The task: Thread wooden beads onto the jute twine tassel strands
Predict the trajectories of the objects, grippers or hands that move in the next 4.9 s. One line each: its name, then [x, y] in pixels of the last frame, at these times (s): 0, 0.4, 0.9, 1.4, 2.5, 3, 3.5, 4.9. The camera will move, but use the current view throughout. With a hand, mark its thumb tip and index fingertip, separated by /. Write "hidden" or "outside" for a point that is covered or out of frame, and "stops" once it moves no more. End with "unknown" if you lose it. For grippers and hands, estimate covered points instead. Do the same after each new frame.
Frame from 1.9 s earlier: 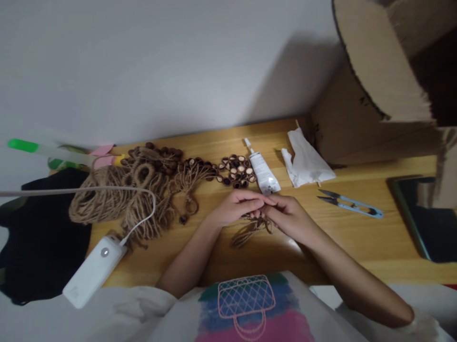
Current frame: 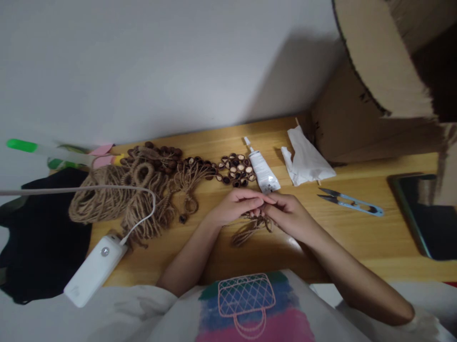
jute twine tassel with wooden beads: [258, 220] [258, 220] [258, 221] [258, 221] [257, 227] stops

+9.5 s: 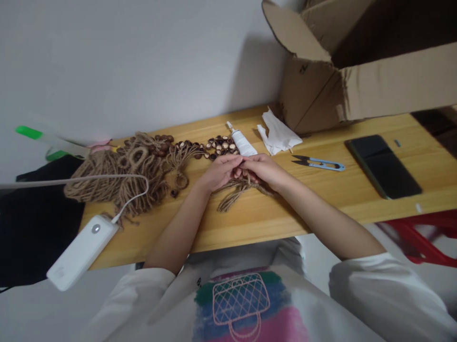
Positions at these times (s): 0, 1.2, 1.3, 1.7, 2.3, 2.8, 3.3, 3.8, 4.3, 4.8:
jute twine tassel with wooden beads: [242, 184] [241, 180] [238, 178] [239, 178] [240, 177] [242, 174] [241, 173] [239, 171] stops
left hand: [247, 158]/[249, 162] [243, 156]/[248, 161] [241, 154]/[247, 160] [237, 149]/[245, 157] [236, 147]/[244, 154] stops
right hand: [238, 164]/[237, 174] [237, 164]/[237, 171] [236, 162]/[236, 171] [239, 160]/[240, 170] [241, 157]/[243, 168] [245, 161]/[243, 171] [248, 162]/[246, 172] [239, 155]/[245, 171] [236, 155]/[239, 168] [235, 155]/[239, 168]

